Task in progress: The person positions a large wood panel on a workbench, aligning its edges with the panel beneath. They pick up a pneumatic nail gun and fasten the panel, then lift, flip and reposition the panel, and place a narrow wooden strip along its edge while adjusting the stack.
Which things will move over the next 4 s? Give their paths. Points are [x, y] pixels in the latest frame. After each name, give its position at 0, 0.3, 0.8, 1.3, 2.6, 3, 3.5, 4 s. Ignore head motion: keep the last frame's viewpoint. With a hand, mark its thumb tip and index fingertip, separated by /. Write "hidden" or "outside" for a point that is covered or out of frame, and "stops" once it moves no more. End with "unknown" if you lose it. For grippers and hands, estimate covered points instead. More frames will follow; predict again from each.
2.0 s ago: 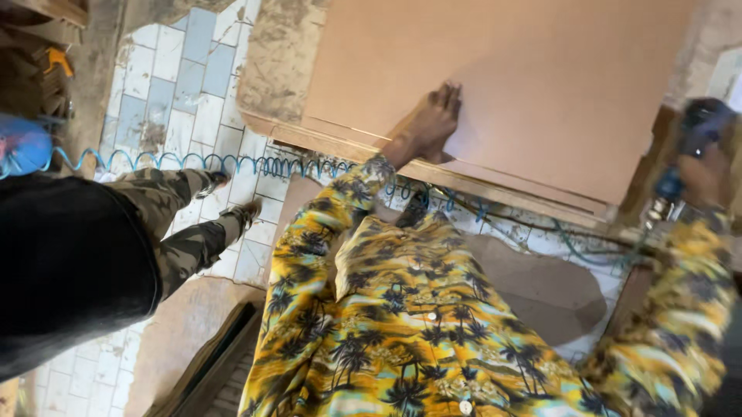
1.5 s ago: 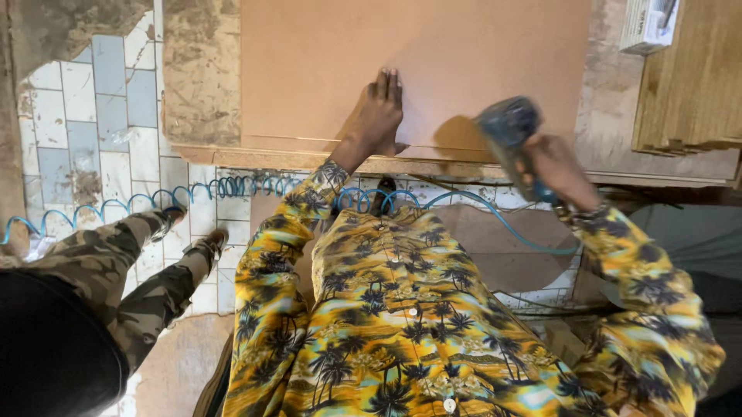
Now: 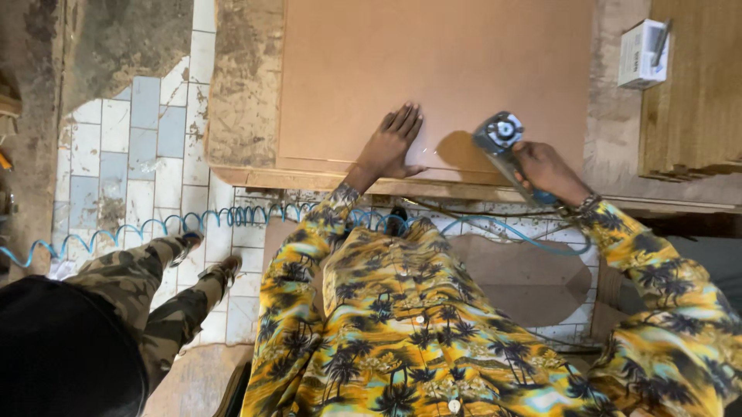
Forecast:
blue pneumatic nail gun: [508, 151] [592, 119] [622, 118] stops
large brown wood panel: [435, 70] [435, 70] [435, 70] [499, 62] [444, 45] [439, 36] [410, 83] [404, 95]
left hand: [423, 169]/[417, 115] [419, 168]/[413, 115] [326, 92]/[278, 72] [312, 97]/[300, 118] [295, 159]/[283, 140] [277, 147]/[278, 129] [275, 143]/[279, 128] [329, 167]/[278, 122]
right hand: [515, 143]/[518, 166] [586, 112]/[593, 121] [550, 143]/[549, 142] [440, 174]/[419, 175] [552, 106]/[563, 98] [547, 86]/[555, 81] [553, 88]/[561, 76] [548, 86]/[551, 79]

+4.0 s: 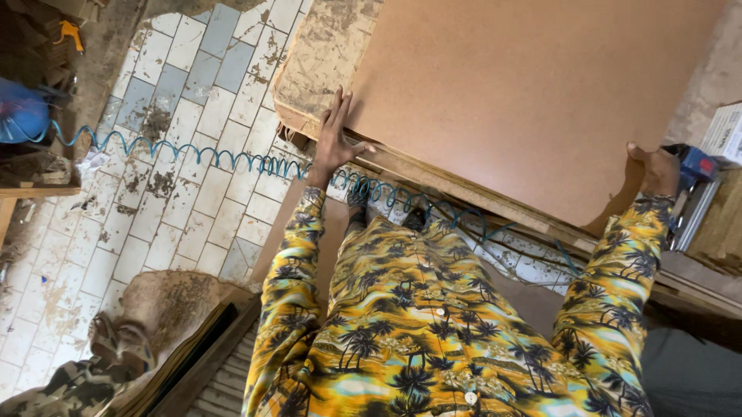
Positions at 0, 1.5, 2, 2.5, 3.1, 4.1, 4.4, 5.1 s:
large brown wood panel: [527, 75] [548, 48] [538, 34] [536, 28] [549, 48] [585, 69] stops
narrow pale wooden strip: hidden hidden hidden hidden hidden outside outside [523, 124]
left hand: [380, 143]/[349, 83] [377, 77]/[353, 40] outside outside outside [423, 176]/[447, 155] [429, 176]/[449, 154] [448, 157]/[460, 141]
right hand: [623, 134]/[628, 129] [641, 116]/[633, 126] [656, 56]/[661, 70] [659, 57]/[674, 66] [655, 62]/[683, 67] outside outside [534, 159]/[560, 137]

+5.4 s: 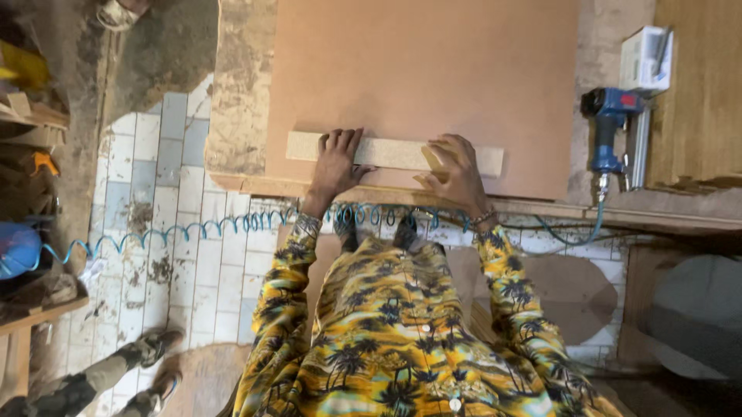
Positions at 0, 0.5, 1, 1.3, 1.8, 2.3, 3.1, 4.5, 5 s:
large brown wood panel: [423, 75] [423, 75] [423, 75] [427, 108] [422, 103] [419, 127] stops
narrow pale wooden strip: [394, 154] [444, 226] [489, 234] [447, 206] [429, 207] [420, 208] [413, 208] [418, 201] [416, 199]
left hand: [376, 170]/[362, 131] [408, 247]/[405, 215] [371, 191]/[386, 178] [364, 192]/[380, 180] [337, 200]/[336, 171] [317, 198]/[336, 172] [314, 192]/[342, 178] [337, 186]/[311, 184] [326, 187]/[314, 184]
right hand: [429, 177]/[436, 154] [453, 236]/[450, 236] [495, 240]/[490, 243] [447, 211]/[444, 212] [512, 228]/[523, 226] [523, 206]/[525, 208] [519, 200]/[519, 203] [534, 198]/[535, 201] [525, 198]/[527, 199]

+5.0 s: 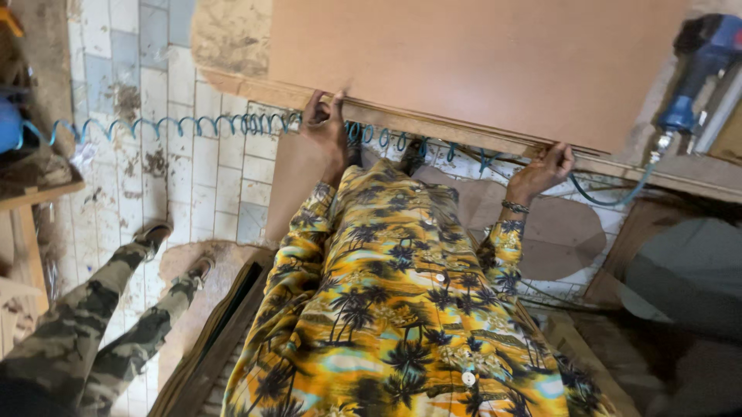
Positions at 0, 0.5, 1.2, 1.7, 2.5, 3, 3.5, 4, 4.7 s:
blue pneumatic nail gun: [699, 75] [699, 75] [699, 75] [699, 75] [699, 75] [699, 75] [699, 75] [699, 75] outside
left hand: [339, 97]/[324, 92] [317, 90]/[310, 85] [312, 94]/[306, 93] [318, 94]/[317, 92] [419, 120]/[422, 89] [411, 122]/[441, 94] [434, 112]/[453, 87] [423, 115]/[445, 83] [430, 112]/[431, 73]
right hand: [565, 139]/[567, 141] [550, 137]/[550, 139] [551, 142]/[576, 138] [559, 145]/[570, 133] [556, 144]/[562, 141] [558, 145]/[560, 147] [569, 141]/[570, 143] [638, 121]/[680, 134] outside/[736, 74]

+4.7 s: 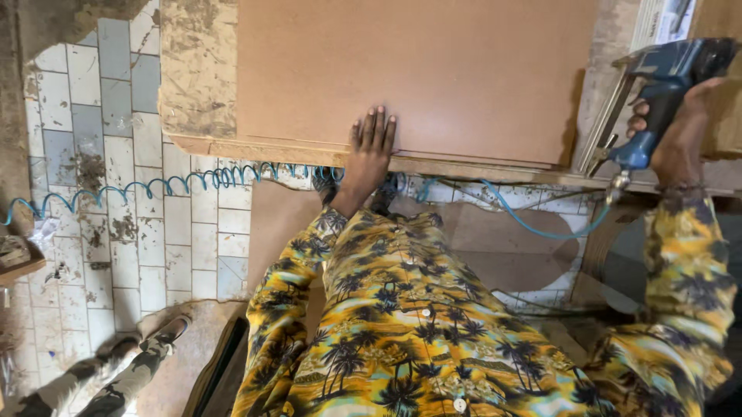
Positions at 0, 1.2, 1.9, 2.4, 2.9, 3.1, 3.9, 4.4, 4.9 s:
blue pneumatic nail gun: [661, 98] [443, 149] [529, 123] [607, 80] [623, 75] stops
large brown wood panel: [412, 60] [412, 60] [412, 60] [412, 60] [423, 59] [421, 69] [411, 59] [416, 28] [412, 9]
left hand: [393, 148]/[389, 114] [401, 156]/[385, 110] [395, 155]/[382, 107] [385, 141]/[373, 104] [396, 183]/[389, 166] [300, 179]/[282, 173] [219, 102]/[251, 89] [477, 217]/[473, 231] [216, 97]/[193, 93]
right hand: [718, 79]/[643, 89] [449, 144]/[449, 170] [534, 113]/[529, 135] [614, 42]/[628, 40] [474, 159]/[456, 159] [466, 173]/[464, 156] [456, 143]/[487, 124] [568, 21]/[578, 2] [543, 45]/[563, 48]

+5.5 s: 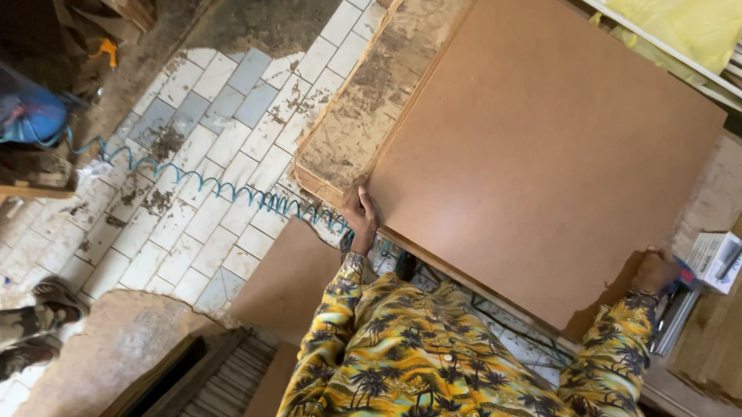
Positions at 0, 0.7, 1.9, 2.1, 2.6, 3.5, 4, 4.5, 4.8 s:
large brown wood panel: [545, 156] [510, 143] [506, 114] [495, 107] [488, 103] stops
left hand: [361, 186]/[366, 176] [387, 182]/[386, 176] [438, 157]/[424, 110] [441, 160]/[429, 113] [438, 160]/[431, 113] [436, 159]/[427, 111] [446, 159]/[437, 113] [444, 156]/[434, 108] [441, 154]/[431, 107]
right hand: [654, 228]/[650, 233] [654, 229]/[653, 235] [663, 234]/[667, 237] [671, 236]/[672, 234] [667, 227]/[669, 235] [671, 230]/[668, 225] [658, 237]/[665, 225] [673, 221]/[668, 230] [671, 224]/[666, 236]

